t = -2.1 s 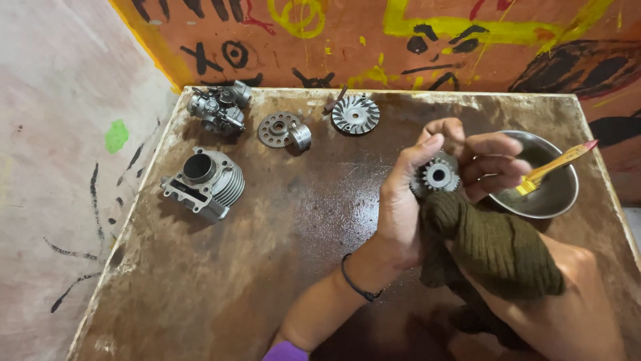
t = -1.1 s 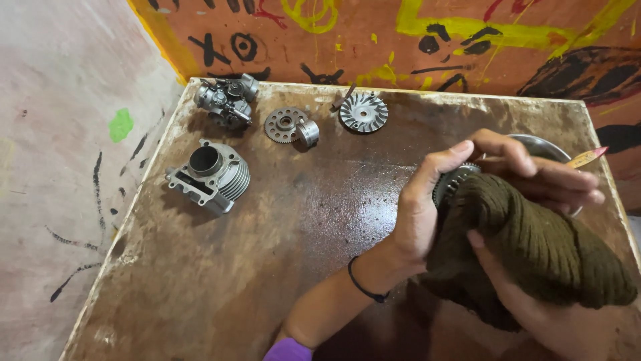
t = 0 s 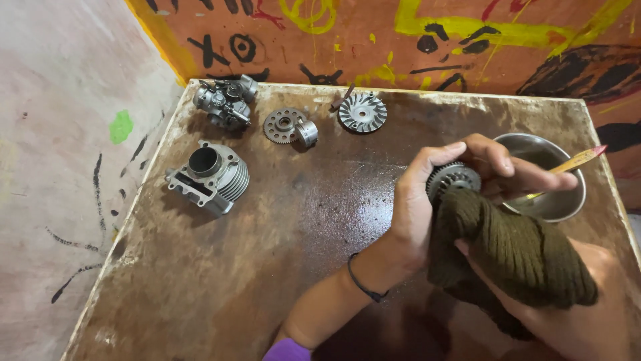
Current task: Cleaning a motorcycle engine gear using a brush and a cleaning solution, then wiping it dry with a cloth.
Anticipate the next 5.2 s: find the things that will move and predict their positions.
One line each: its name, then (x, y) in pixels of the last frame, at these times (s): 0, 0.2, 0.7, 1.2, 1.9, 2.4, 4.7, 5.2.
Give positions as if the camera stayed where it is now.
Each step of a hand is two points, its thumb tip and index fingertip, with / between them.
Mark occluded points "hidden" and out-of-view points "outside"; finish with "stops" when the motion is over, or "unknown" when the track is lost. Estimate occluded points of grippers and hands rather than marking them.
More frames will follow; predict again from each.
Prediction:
small metal double gear: (453, 183) (450, 184) (454, 187) (452, 186) (453, 187) (454, 186) (433, 186) (442, 193)
dark olive knitted cloth: (506, 253) (511, 248) (510, 260) (519, 259) (513, 259) (514, 256) hidden hidden
left hand: (456, 159)/(485, 190) (455, 160)/(485, 193) (462, 163)/(489, 201) (458, 161)/(485, 198) (461, 162)/(487, 203) (461, 164)/(490, 204) (432, 155)/(457, 199) (445, 159)/(469, 209)
right hand: (535, 211)/(566, 194) (529, 210)/(549, 200) (552, 212)/(560, 207) (545, 211)/(554, 208) (540, 206)/(560, 207) (541, 213)/(566, 210) unknown

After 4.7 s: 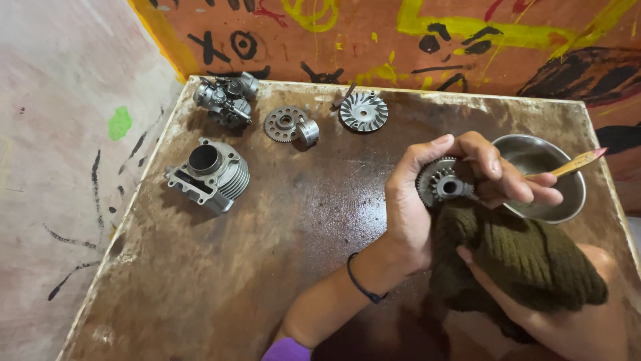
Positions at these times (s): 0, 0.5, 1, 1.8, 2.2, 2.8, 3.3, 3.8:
small metal double gear: (444, 185) (453, 192) (448, 185) (454, 188) (455, 187) (454, 185) (455, 185) (473, 174)
dark olive knitted cloth: hidden hidden hidden (526, 245) (515, 256) (517, 256) (520, 243) (548, 232)
left hand: (442, 153)/(468, 198) (456, 157)/(481, 208) (446, 154)/(469, 198) (459, 170)/(487, 204) (459, 172)/(489, 206) (456, 173)/(487, 207) (458, 170)/(488, 201) (486, 157)/(533, 168)

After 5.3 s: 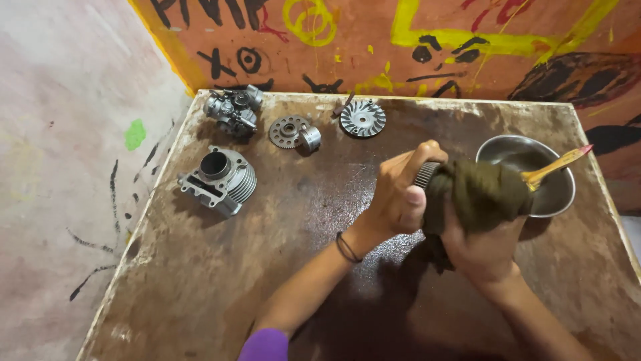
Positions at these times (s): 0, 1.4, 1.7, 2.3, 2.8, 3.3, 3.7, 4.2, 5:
small metal double gear: (426, 175) (382, 145) (383, 153) (385, 207) (374, 213) (378, 218) (376, 223) (379, 221) (382, 222)
dark olive knitted cloth: (473, 199) (414, 195) (410, 202) (419, 233) (397, 236) (394, 247) (403, 238) (400, 243) (396, 250)
left hand: (414, 183)/(438, 157) (356, 121)/(391, 148) (364, 124)/(392, 146) (379, 185)/(398, 201) (373, 197)/(395, 212) (379, 200)/(391, 220) (380, 204)/(393, 220) (381, 204)/(397, 221) (384, 204)/(399, 223)
right hand: (446, 190)/(454, 175) (408, 208)/(405, 194) (419, 215)/(415, 196) (433, 252)/(437, 239) (401, 253)/(399, 238) (402, 253)/(402, 242) (403, 251)/(401, 243) (398, 254)/(397, 242) (397, 259)/(397, 245)

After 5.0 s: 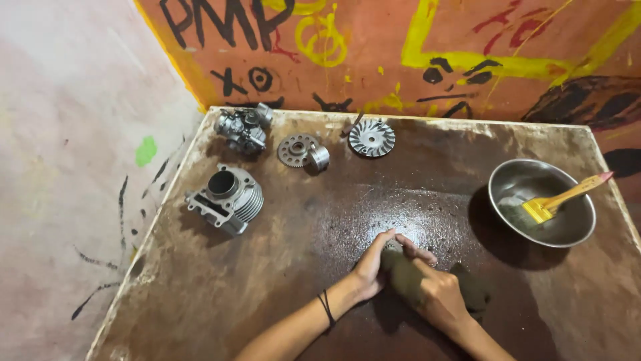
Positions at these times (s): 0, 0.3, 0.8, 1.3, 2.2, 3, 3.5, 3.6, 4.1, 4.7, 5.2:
dark olive knitted cloth: (407, 278) (411, 274) (413, 267) (405, 278) (407, 279) (414, 272) (421, 273) (418, 270) (420, 274) (423, 277) (416, 279)

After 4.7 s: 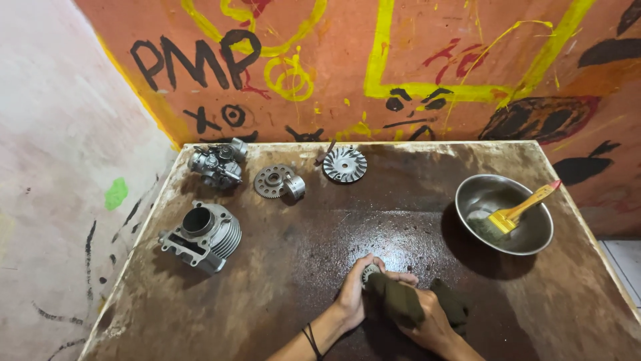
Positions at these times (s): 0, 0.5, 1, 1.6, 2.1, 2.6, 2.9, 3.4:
dark olive knitted cloth: (401, 300) (395, 303) (400, 294) (393, 308) (389, 302) (388, 309) (387, 311) (396, 300)
right hand: (392, 311)/(391, 299) (391, 314)/(390, 303) (392, 311)/(392, 301) (389, 315)/(387, 304) (388, 314)/(386, 304) (388, 321)/(388, 311) (387, 320)/(387, 311) (389, 311)/(389, 301)

